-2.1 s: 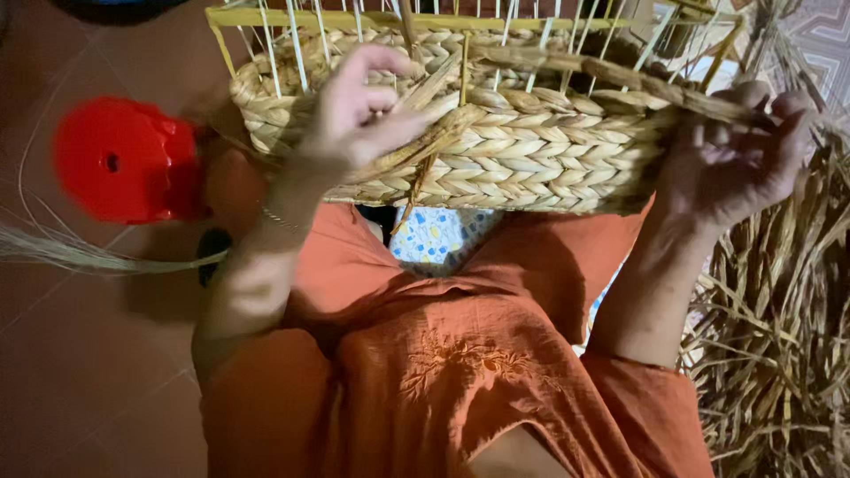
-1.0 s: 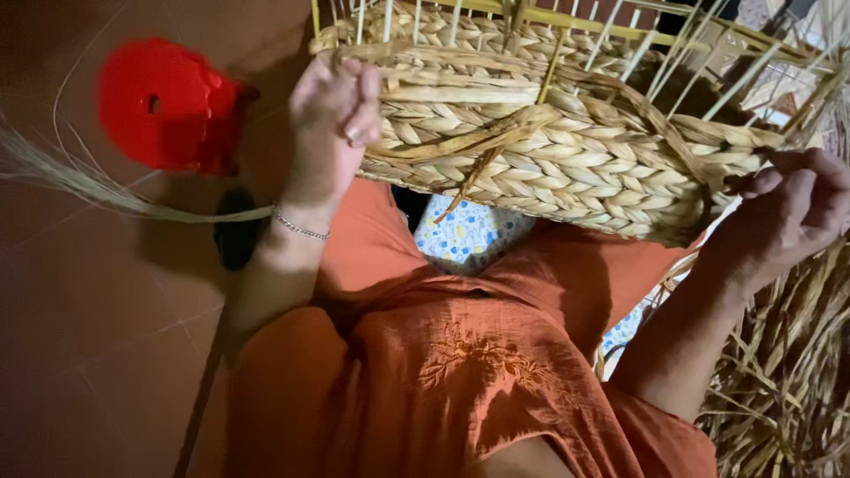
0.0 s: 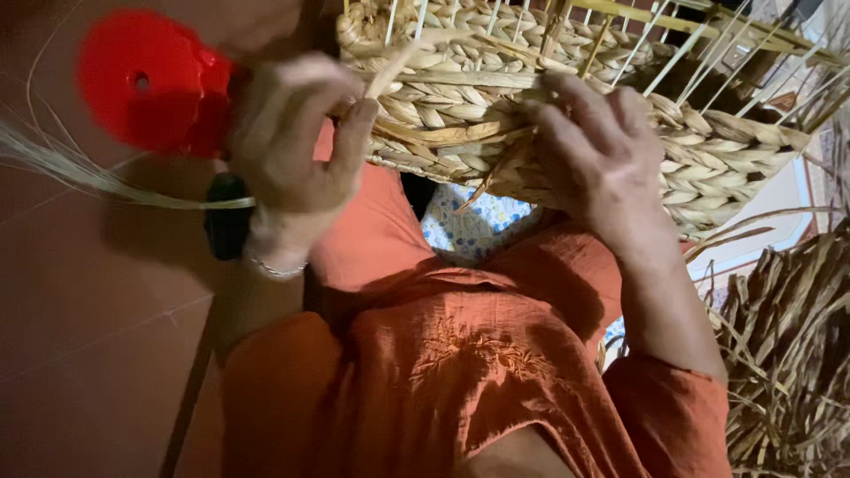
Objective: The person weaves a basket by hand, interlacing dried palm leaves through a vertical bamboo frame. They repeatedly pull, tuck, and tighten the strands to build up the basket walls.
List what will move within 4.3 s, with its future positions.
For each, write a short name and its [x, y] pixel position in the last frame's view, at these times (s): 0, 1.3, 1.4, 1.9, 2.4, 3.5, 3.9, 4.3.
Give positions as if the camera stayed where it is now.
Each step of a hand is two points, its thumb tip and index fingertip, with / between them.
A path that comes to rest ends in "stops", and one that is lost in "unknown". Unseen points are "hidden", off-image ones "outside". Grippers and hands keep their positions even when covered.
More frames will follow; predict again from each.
dried palm leaf strand: [398, 64] [428, 32] [438, 28] [435, 21] [420, 5] [373, 70] hidden hidden
left hand: [363, 99]/[353, 96] [521, 78]/[522, 79] [539, 67]/[531, 70] [457, 77]/[490, 86] [460, 90]/[463, 42] [511, 185]/[499, 118] [438, 95]/[437, 80] [488, 121]/[511, 100]
right hand: [552, 124]/[534, 100] [559, 90]/[565, 76] [563, 103]/[566, 84] [568, 59]/[570, 60] [542, 111]/[545, 83] [518, 105]/[511, 96] [541, 115]/[529, 72] [553, 77]/[563, 86]

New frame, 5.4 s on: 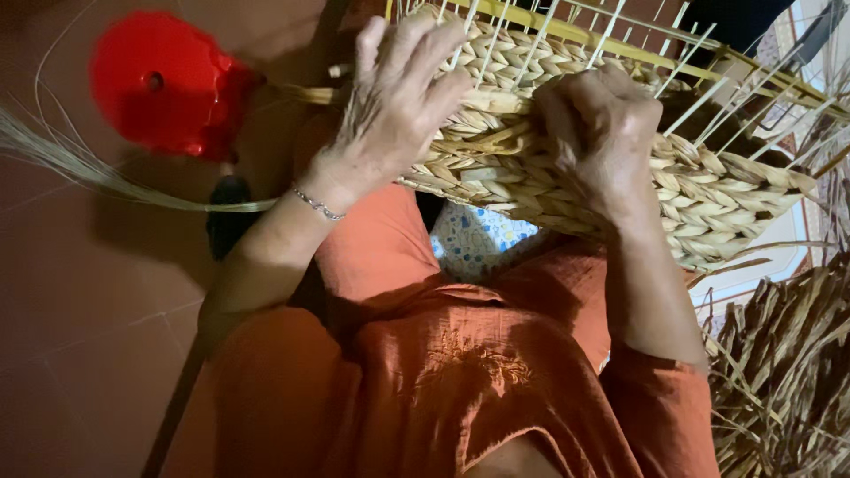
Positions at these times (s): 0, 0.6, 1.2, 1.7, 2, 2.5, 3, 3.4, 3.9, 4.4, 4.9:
woven basket on frame: [578, 139] [575, 130] [584, 132] [584, 130] [582, 131] [582, 128] [592, 126] [584, 128] [580, 129] [581, 129] [586, 135]
left hand: [447, 93]/[451, 83] [476, 145]/[463, 104] [502, 130]/[513, 105] [504, 63]/[518, 62] [505, 124]/[512, 96] [426, 95]/[437, 82] [468, 164]/[439, 91] [428, 71]/[427, 53] [470, 41]/[484, 27] [458, 91]/[474, 99] [426, 88]/[408, 73]
right hand: [563, 82]/[556, 112] [550, 56]/[545, 56] [549, 79]/[549, 90] [554, 78]/[549, 80] [522, 74]/[522, 78] [532, 58]/[530, 78] [540, 47]/[523, 43] [502, 92]/[502, 69] [527, 80]/[538, 96] [505, 59]/[506, 58] [499, 49]/[504, 84]

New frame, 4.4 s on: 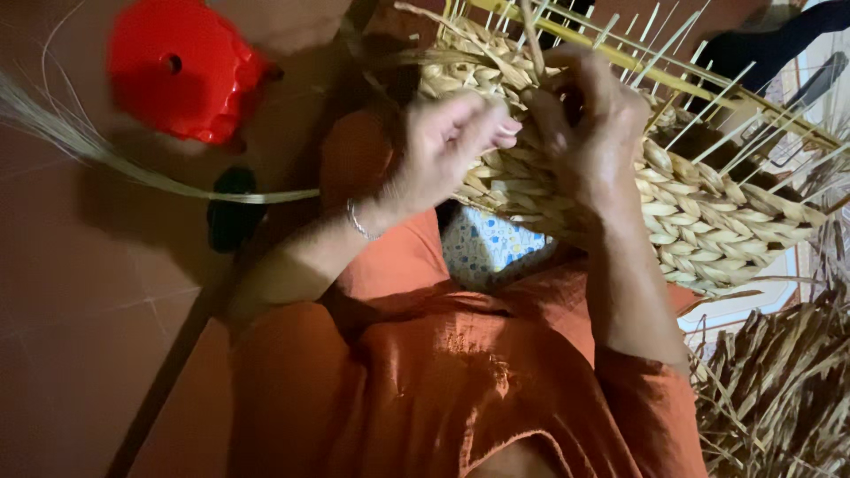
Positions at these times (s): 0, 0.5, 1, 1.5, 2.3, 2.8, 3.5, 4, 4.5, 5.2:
woven basket on frame: [614, 153] [619, 159] [627, 156] [626, 153] [621, 153] [618, 151] [603, 141] [629, 139] [569, 125] [585, 126]
left hand: [504, 102]/[516, 112] [467, 96]/[452, 80] [462, 122]/[450, 112] [443, 52]/[452, 24] [461, 84]/[484, 101] [436, 57]/[446, 16] [427, 38]/[407, 34] [432, 79]/[412, 85] [391, 69]/[372, 62] [413, 70]/[392, 64]
right hand: [548, 77]/[548, 76] [542, 67]/[541, 101] [572, 43]/[557, 30] [554, 84]/[523, 89] [523, 61]/[519, 59] [518, 73]/[500, 66] [756, 234]/[788, 216] [838, 176]/[844, 151] [761, 209]/[745, 206] [784, 323]/[784, 327]

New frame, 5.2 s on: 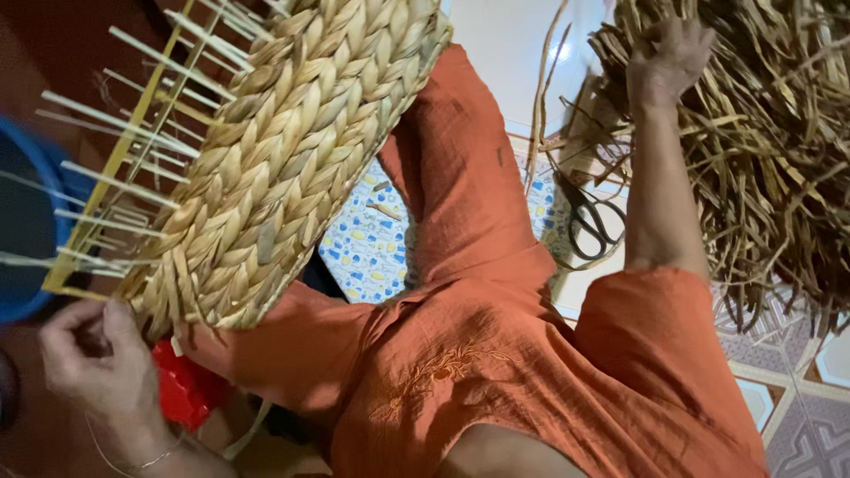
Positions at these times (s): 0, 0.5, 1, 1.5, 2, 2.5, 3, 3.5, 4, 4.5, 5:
woven basket on frame: [272, 153] [273, 136] [257, 147] [212, 169] [221, 156] [210, 168] [204, 178] [249, 141] [205, 175] [201, 187] [177, 208]
long dried palm leaf strand: hidden [329, 219] [96, 425] [146, 232] [137, 274] [139, 251] [102, 222] [127, 172] [180, 271] [169, 301] [173, 286]
left hand: [111, 302]/[99, 314] [303, 252]/[286, 219] outside/[5, 383] [139, 246]/[123, 249] [175, 206]/[168, 207] [188, 263]/[168, 267] [117, 338]/[111, 333] [186, 186]/[192, 188] [164, 253]/[103, 244] [84, 323]/[79, 338] [192, 289]/[156, 292]
right hand: [644, 15]/[646, 21] [408, 214]/[415, 201] [228, 190]/[208, 184] [183, 198]/[173, 209] [183, 192]/[181, 204] [158, 182]/[131, 192] [153, 216]/[152, 214] [175, 184]/[177, 189] [166, 220]/[172, 227] [146, 215]/[109, 202] [134, 241]/[112, 248]

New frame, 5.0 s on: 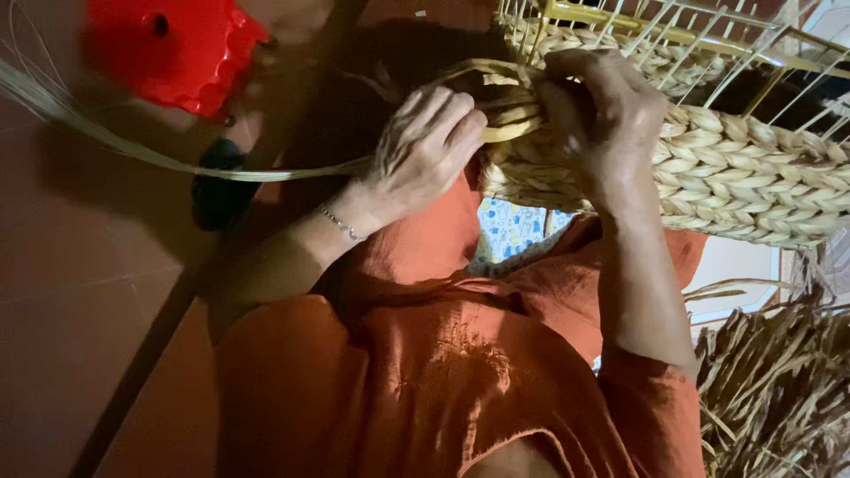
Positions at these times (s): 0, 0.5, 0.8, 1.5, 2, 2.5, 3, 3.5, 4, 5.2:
woven basket on frame: [671, 139] [677, 142] [677, 146] [669, 144] [674, 143] [688, 144] [683, 149] [672, 146] [663, 143] [654, 131]
long dried palm leaf strand: [498, 130] [515, 62] [564, 19] [562, 2] [551, 5] outside [585, 24] [632, 65] [716, 116] [384, 20]
left hand: [477, 139]/[478, 113] [496, 43]/[504, 11] [529, 110]/[534, 64] [529, 54]/[528, 52] [527, 67]/[554, 54] [523, 66]/[530, 40] [535, 65]/[542, 39] [531, 73]/[528, 43] [457, 48]/[468, 22] outside
right hand: [553, 81]/[556, 71] [547, 81]/[552, 79] [569, 64]/[574, 56] [534, 79]/[544, 67] [528, 85]/[543, 68] [575, 12]/outside [581, 5]/outside [714, 20]/[705, 20] [643, 101]/[642, 92] [734, 126]/[736, 136]

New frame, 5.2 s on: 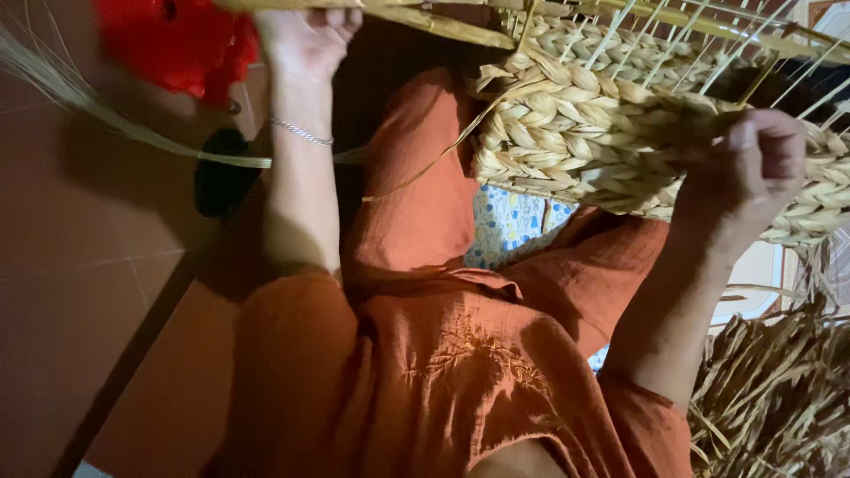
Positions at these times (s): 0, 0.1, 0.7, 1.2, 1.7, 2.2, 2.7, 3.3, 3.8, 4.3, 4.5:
woven basket on frame: [657, 130] [658, 130] [663, 135] [671, 141] [682, 144] [675, 136] [665, 140] [672, 133] [669, 134] stops
long dried palm leaf strand: [385, 13] [370, 4] [323, 14] [406, 381] [438, 287] [451, 284] [455, 253] [452, 243] [446, 239] [446, 238] [445, 246]
left hand: outside outside [142, 8]/[209, 11] [492, 399]/[532, 355] [467, 58]/[470, 40] [509, 190]/[519, 174] [512, 137]/[480, 67] [522, 117]/[500, 51] [517, 90]/[514, 68] [507, 94]/[495, 54] [519, 81]/[499, 65]
right hand: [739, 126]/[740, 136] [703, 131]/[705, 136] [595, 129]/[583, 135] [513, 119]/[505, 134] [571, 116]/[569, 118] [554, 93]/[563, 86] [595, 71]/[589, 74] [585, 68]/[608, 76] [583, 69]/[602, 76] stops

